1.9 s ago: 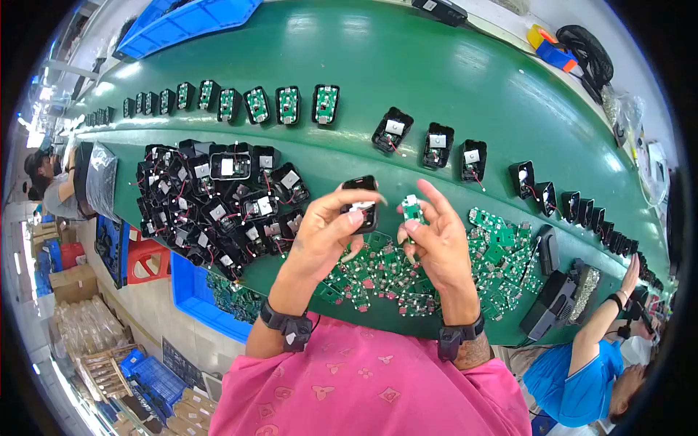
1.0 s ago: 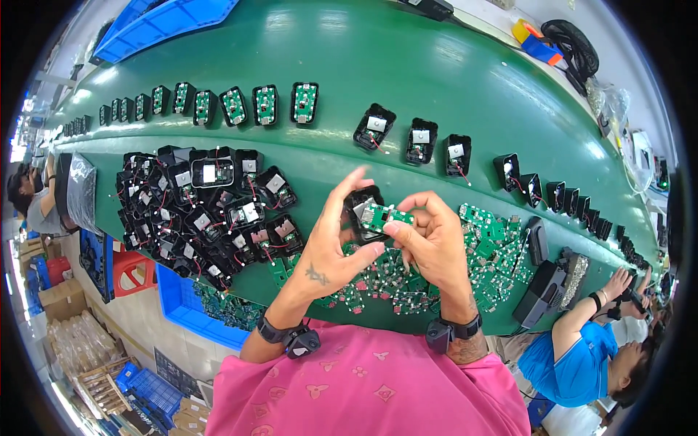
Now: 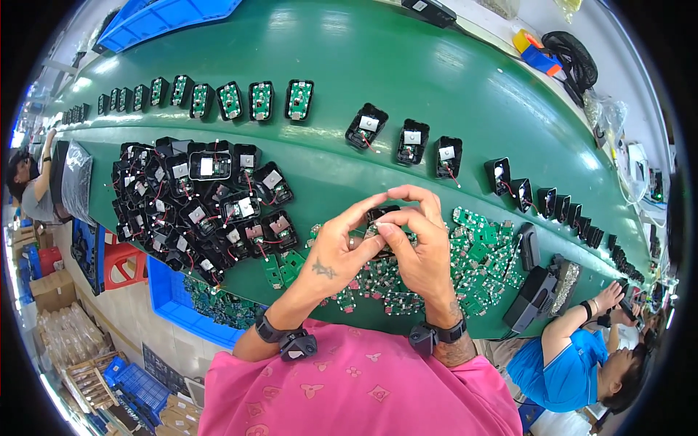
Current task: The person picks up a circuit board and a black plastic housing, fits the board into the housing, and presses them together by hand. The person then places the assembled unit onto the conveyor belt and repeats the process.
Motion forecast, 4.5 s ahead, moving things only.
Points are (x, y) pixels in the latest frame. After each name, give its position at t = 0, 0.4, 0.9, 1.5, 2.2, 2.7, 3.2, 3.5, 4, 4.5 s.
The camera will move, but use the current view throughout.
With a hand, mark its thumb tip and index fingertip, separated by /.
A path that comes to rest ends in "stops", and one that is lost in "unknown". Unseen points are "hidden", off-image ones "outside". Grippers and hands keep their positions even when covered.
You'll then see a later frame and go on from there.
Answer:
black plastic housing: (382, 218) (374, 210) (371, 211) (362, 213) (357, 229) (372, 232) (365, 208) (362, 214) (359, 212) (358, 205)
green circuit board: (373, 230) (376, 221) (378, 230) (368, 225) (383, 239) (389, 239) (366, 221) (362, 216) (359, 210) (358, 203)
left hand: (383, 238)/(381, 198) (377, 228)/(373, 182) (371, 242)/(378, 191) (363, 235)/(371, 198) (375, 244)/(387, 191) (376, 234)/(396, 196) (348, 228)/(362, 180) (354, 232)/(361, 192) (351, 208)/(357, 187) (351, 200)/(353, 178)
right hand: (379, 231)/(377, 220) (391, 230)/(391, 223) (390, 247)/(395, 251) (382, 233)/(385, 233) (418, 212)/(420, 209) (411, 208)/(418, 229) (383, 229)/(389, 239) (374, 228)/(388, 246) (370, 218)/(371, 181) (366, 202)/(366, 174)

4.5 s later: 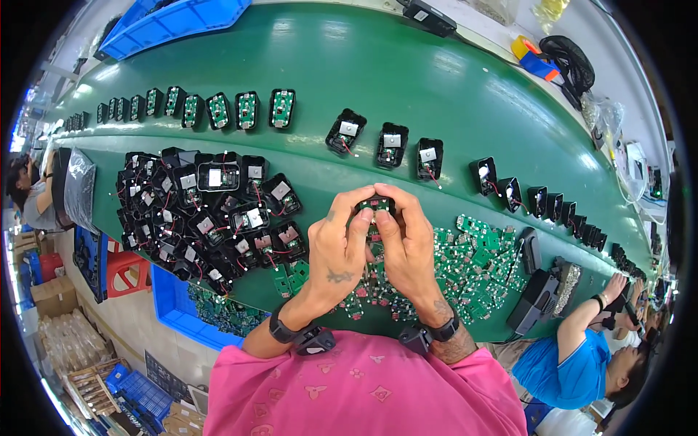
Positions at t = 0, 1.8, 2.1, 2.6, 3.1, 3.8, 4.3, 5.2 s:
black plastic housing: (375, 217) (297, 109) stops
green circuit board: (375, 215) (297, 108) stops
black plastic housing: (346, 131) (367, 237) (378, 227) (390, 221) (395, 221) (411, 231) (399, 221) (381, 235)
green circuit board: hidden (419, 234) (424, 235) (415, 236) (408, 237) (407, 239) (401, 238) (384, 254)
left hand: (366, 212)/(367, 190) (348, 267)/(366, 218) (375, 246)/(380, 245) (396, 233)/(394, 233) (392, 247)/(394, 207) (400, 247)/(398, 205) (390, 239)/(388, 195) (377, 255)/(384, 219)
right hand: (379, 213)/(379, 186) (421, 230)/(411, 218) (425, 236)/(419, 231) (420, 237)/(418, 225) (414, 236)/(415, 225) (412, 241)/(414, 226) (411, 244)/(413, 243) (395, 255)/(398, 255)

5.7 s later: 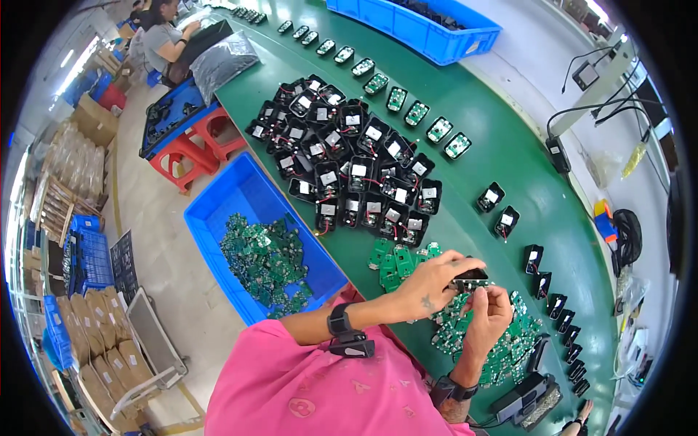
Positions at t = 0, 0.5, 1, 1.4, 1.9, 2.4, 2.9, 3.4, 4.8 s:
black plastic housing: (469, 278) (493, 298) (467, 302) (473, 304) (483, 277) (456, 160) (443, 147) stops
green circuit board: (470, 287) (492, 310) (467, 303) (473, 303) (482, 275) (457, 160) (443, 147) stops
black plastic housing: (491, 197) (491, 197) (491, 197) (491, 197) (491, 197) (491, 197) (490, 190) (500, 222) (514, 245)
green circuit board: hidden hidden hidden hidden hidden hidden (440, 258) (491, 260) (494, 260)
left hand: (453, 292)/(481, 263) (476, 309)/(501, 297) (470, 312)/(490, 295) (483, 305)/(490, 293) (494, 266)/(501, 255) (462, 155)/(468, 148) (471, 209)/(493, 180) (469, 207)/(483, 222) (497, 269)/(498, 238)
right hand: (481, 288)/(477, 292) (491, 317)/(482, 332) (480, 315)/(474, 328) (489, 313)/(499, 298) (495, 272)/(503, 257) (446, 271)/(454, 257) (432, 264)/(444, 249) (495, 265)/(493, 261) (493, 279)/(499, 270)

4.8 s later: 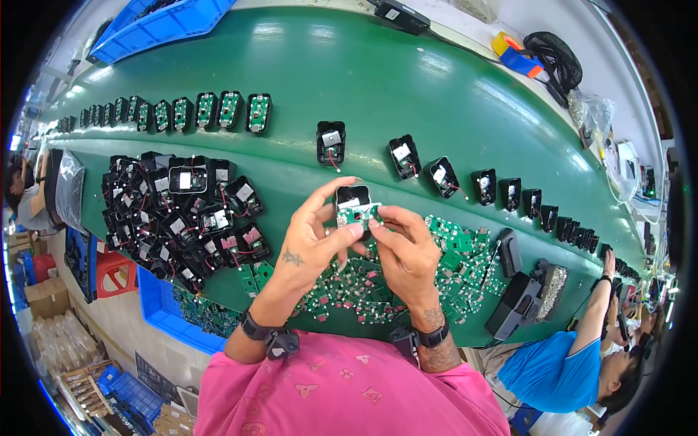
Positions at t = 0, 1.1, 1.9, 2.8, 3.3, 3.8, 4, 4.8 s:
black plastic housing: (352, 205) (363, 220) (357, 223) (332, 226) (337, 212) (329, 222) (331, 222) (323, 222)
green circuit board: (359, 217) (369, 237) (363, 237) (352, 226) (339, 232) (330, 223) (330, 222) (321, 220)
left hand: (362, 233)/(351, 183) (355, 248)/(371, 205) (353, 247)/(373, 209) (331, 245)/(339, 200) (323, 238)/(335, 199) (317, 233)/(320, 191) (318, 222)/(324, 195) (307, 214)/(314, 195)
right hand: (376, 234)/(372, 224) (376, 253)/(382, 254) (371, 248)/(376, 249) (378, 214)/(380, 219) (343, 239)/(354, 250) (340, 229)/(355, 246) (337, 229)/(349, 229) (319, 218)/(320, 186)

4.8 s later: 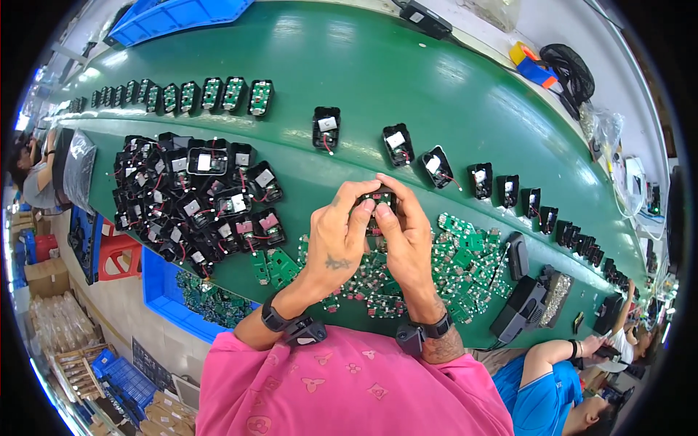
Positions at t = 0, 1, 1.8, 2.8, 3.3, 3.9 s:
black plastic housing: (378, 211) (297, 96) (297, 96) hidden hidden hidden
green circuit board: (378, 209) (297, 94) (297, 94) hidden hidden hidden
black plastic housing: (326, 128) (326, 128) (303, 112) (384, 216) (399, 210) (410, 217)
green circuit board: hidden (355, 223) (379, 201) (407, 227) (396, 239) (398, 229)
left hand: (369, 202)/(374, 186) (309, 144)/(328, 94) (314, 126)/(296, 108) (375, 249)/(384, 226) (386, 242)/(389, 232) (395, 237)/(392, 194)
right hand: (377, 207)/(377, 178) (361, 236)/(356, 207) (384, 216)/(388, 220) (427, 226)/(414, 219) (415, 234)/(408, 222) (412, 235)/(418, 216)

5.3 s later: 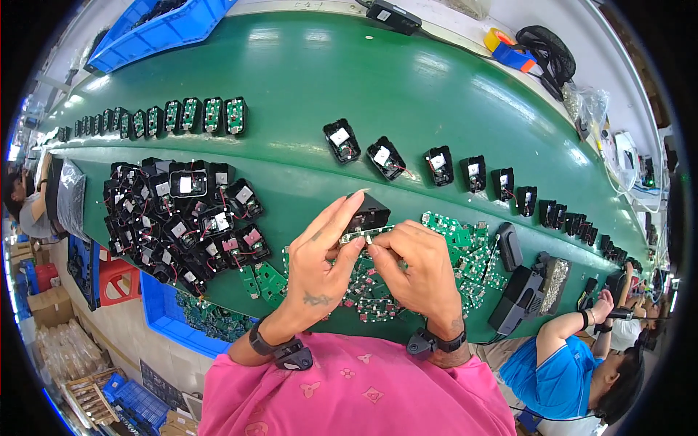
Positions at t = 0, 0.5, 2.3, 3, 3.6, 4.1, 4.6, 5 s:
black plastic housing: (368, 215) (380, 223) (381, 217) (407, 218) (423, 226) (402, 220) (375, 214) (354, 181)
green circuit board: (365, 234) (377, 247) (379, 235) (428, 229) (425, 224) (403, 217) (374, 212) (354, 179)
left hand: (360, 241)/(356, 192) (365, 247)/(389, 210) (371, 238)/(382, 198) (398, 243)/(418, 204) (410, 237)/(418, 198) (394, 216)/(392, 195) (362, 208)/(361, 189) (340, 179)/(341, 158)
right hand: (377, 249)/(383, 249) (386, 260)/(387, 256) (387, 243)/(389, 244) (433, 237)/(429, 253) (432, 228)/(437, 240) (413, 220)/(415, 196) (383, 210)/(379, 183) (355, 180)/(356, 152)

